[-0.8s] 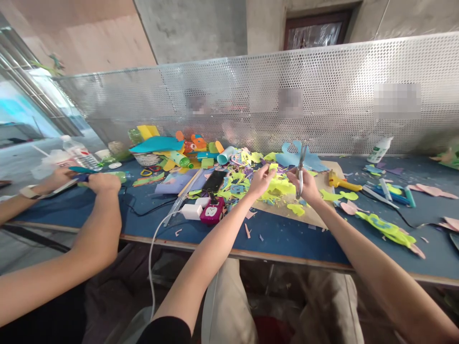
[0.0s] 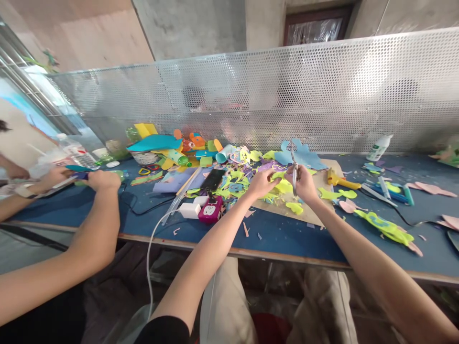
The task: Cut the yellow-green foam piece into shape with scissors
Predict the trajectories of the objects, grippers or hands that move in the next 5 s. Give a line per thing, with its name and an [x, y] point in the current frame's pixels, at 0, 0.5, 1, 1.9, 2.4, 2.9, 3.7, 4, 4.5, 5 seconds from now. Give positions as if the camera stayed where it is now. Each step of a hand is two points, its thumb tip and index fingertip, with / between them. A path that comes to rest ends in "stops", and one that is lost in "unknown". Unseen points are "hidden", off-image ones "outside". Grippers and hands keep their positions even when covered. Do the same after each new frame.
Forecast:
metal scissors: [295, 169] [298, 165] [296, 166] [301, 165] [297, 176] [294, 187] [292, 172] [309, 165] [305, 163] [301, 165]
left hand: [282, 179]/[277, 179] [281, 173]/[279, 172] [281, 174]/[280, 178] [280, 171]/[280, 171] [276, 168]/[276, 171] [277, 170]/[276, 172] [275, 168]/[277, 169] [279, 171]/[278, 172] [287, 179]/[278, 182] [286, 177]/[280, 184]

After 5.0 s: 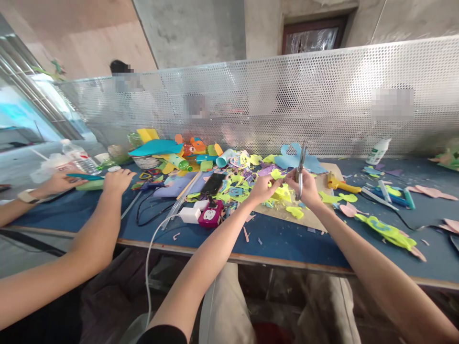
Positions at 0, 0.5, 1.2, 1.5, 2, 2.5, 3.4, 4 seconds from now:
metal scissors: [301, 169] [299, 171] [291, 187] [289, 190] [291, 191] [292, 191] [294, 190] [293, 184]
yellow-green foam piece: [276, 175] [275, 177] [257, 167] [263, 169] [267, 171] [267, 171] [269, 169] [267, 167]
left hand: [286, 181]/[280, 188] [285, 183]/[278, 192] [264, 166]/[265, 178] [271, 169]/[270, 182] [276, 173]/[273, 183] [276, 173]/[270, 185] [277, 173]/[269, 184] [272, 172]/[267, 182]
right hand: [287, 179]/[290, 178] [286, 180]/[291, 179] [280, 185]/[288, 188] [277, 187]/[285, 192] [278, 186]/[286, 194] [279, 186]/[289, 194] [282, 187]/[290, 195] [283, 181]/[290, 188]

